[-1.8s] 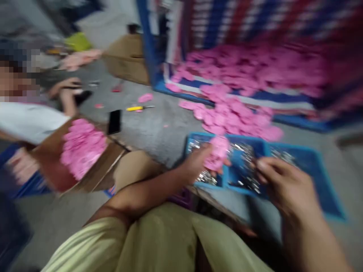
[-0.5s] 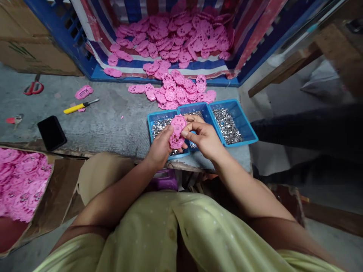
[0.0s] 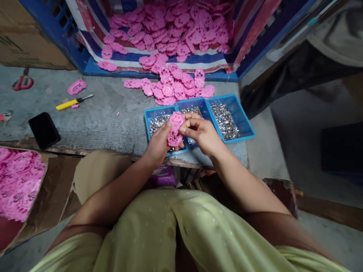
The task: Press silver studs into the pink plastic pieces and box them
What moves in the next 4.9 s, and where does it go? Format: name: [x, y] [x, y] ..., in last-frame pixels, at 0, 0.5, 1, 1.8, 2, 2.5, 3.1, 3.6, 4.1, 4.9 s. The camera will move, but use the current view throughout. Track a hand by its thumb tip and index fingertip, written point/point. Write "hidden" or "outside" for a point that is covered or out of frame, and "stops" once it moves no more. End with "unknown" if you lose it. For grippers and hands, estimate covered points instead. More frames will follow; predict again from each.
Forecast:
pink plastic piece: [176, 129] [176, 130] [174, 129] [175, 130] [175, 130] [172, 128] [172, 126] [167, 123] stops
blue tray of silver studs: [229, 119] [229, 119] [229, 119] [229, 119] [229, 119] [229, 119] [229, 116] [217, 120] stops
left hand: [174, 120]/[180, 125] [174, 120]/[180, 126] [173, 119]/[179, 126] [174, 120]/[181, 127] [174, 120]/[181, 127] [168, 117]/[174, 125] [180, 132]/[176, 122] [174, 131]/[170, 121] [171, 119]/[171, 123] [182, 131]/[172, 125]
right hand: [176, 128]/[182, 133] [175, 129]/[181, 133] [175, 128]/[181, 134] [175, 129]/[181, 134] [174, 129]/[180, 134] [174, 127]/[175, 130] [212, 122]/[218, 125] [208, 126]/[208, 125] [215, 124]/[211, 122] [185, 128]/[176, 122]

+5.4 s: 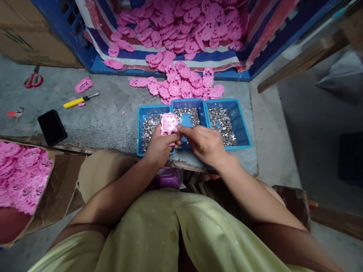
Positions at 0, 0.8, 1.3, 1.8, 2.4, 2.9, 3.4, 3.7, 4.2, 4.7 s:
pink plastic piece: [170, 128] [175, 127] stops
left hand: [186, 136]/[174, 126] [176, 128]/[179, 119] [176, 127]/[181, 114] [177, 127]/[182, 121] [175, 128]/[180, 120] [183, 135]/[180, 125] [172, 121]/[180, 121] [179, 131]/[176, 109] [181, 137]/[177, 110] [182, 137]/[177, 109]
right hand: [187, 134]/[175, 130] [184, 130]/[187, 135] [182, 132]/[185, 138] [204, 116]/[203, 114] [224, 127]/[217, 125] [196, 129]/[200, 124] [191, 131]/[194, 130] [185, 129]/[192, 131] [183, 128]/[187, 132] [182, 129]/[188, 134]

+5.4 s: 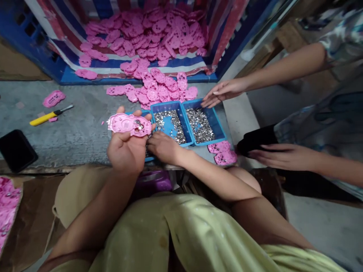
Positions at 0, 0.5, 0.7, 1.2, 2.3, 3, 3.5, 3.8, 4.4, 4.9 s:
pink plastic piece: [130, 125] [134, 125] [135, 125] [110, 127] [118, 137] [120, 131] [123, 135] [119, 130] [108, 133] [110, 140]
small silver stud: hidden hidden hidden [146, 135] [129, 137] [130, 140] [128, 139] [128, 140] [128, 131] [124, 138]
left hand: [133, 131]/[126, 110] [136, 131]/[133, 111] [136, 129]/[133, 110] [109, 134]/[113, 106] [127, 140]/[129, 129] [136, 142]/[134, 128] [133, 142]/[133, 130] [133, 141]/[130, 128] [118, 148]/[113, 122] [124, 155]/[111, 132]
right hand: [149, 147]/[150, 150] [153, 144]/[154, 147] [152, 142]/[153, 147] [147, 138]/[148, 138] [125, 136]/[138, 135] [126, 143]/[139, 139] [124, 145]/[136, 143] [121, 143]/[135, 142] [124, 132]/[135, 137] [117, 138]/[129, 142]

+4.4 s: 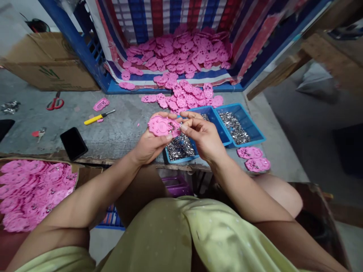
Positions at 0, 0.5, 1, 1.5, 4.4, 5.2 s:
pink plastic piece: [164, 126] [168, 131] [168, 130] [168, 131] [62, 216] hidden
left hand: [177, 137]/[168, 117] [185, 142]/[170, 124] [180, 145]/[172, 124] [180, 145]/[173, 126] [67, 210]/[57, 212] [157, 106]/[164, 96]
right hand: [178, 125]/[183, 131] [174, 129]/[179, 135] [173, 130]/[179, 134] [174, 131]/[180, 136] [202, 136]/[206, 138] [211, 124]/[213, 128]

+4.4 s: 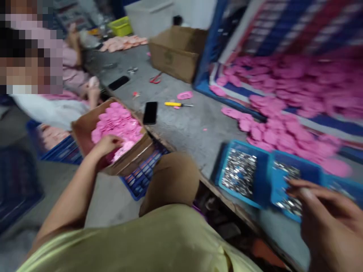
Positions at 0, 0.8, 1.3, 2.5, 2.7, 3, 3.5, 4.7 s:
pink plastic piece: hidden hidden [241, 107] [294, 159] [291, 160] [292, 160] [289, 163] [309, 164]
left hand: [126, 148]/[122, 144] [238, 117]/[253, 112] [240, 107]/[246, 104] [310, 170]/[297, 157] [308, 174]/[295, 158] [309, 178]/[295, 161] [313, 185]/[299, 168] [340, 192]/[307, 162]
right hand: [301, 187]/[303, 193] [329, 184]/[320, 189] [296, 187]/[290, 182] [292, 180]/[281, 168] [298, 182]/[285, 173] [292, 171]/[297, 174] [285, 173]/[291, 178] unknown

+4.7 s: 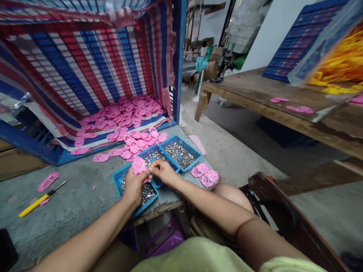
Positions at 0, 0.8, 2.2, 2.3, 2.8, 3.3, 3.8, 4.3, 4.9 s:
pink plastic piece: [140, 168] [149, 171] [151, 170] [151, 170] [151, 170] [153, 170] [151, 169] [149, 169] [148, 170]
left hand: [153, 170]/[143, 164] [144, 164]/[153, 162] [157, 175]/[154, 163] [157, 175]/[154, 163] [155, 176]/[154, 163] [159, 177]/[157, 162] [158, 174]/[154, 164] [156, 175]/[152, 163] [154, 176]/[150, 166]

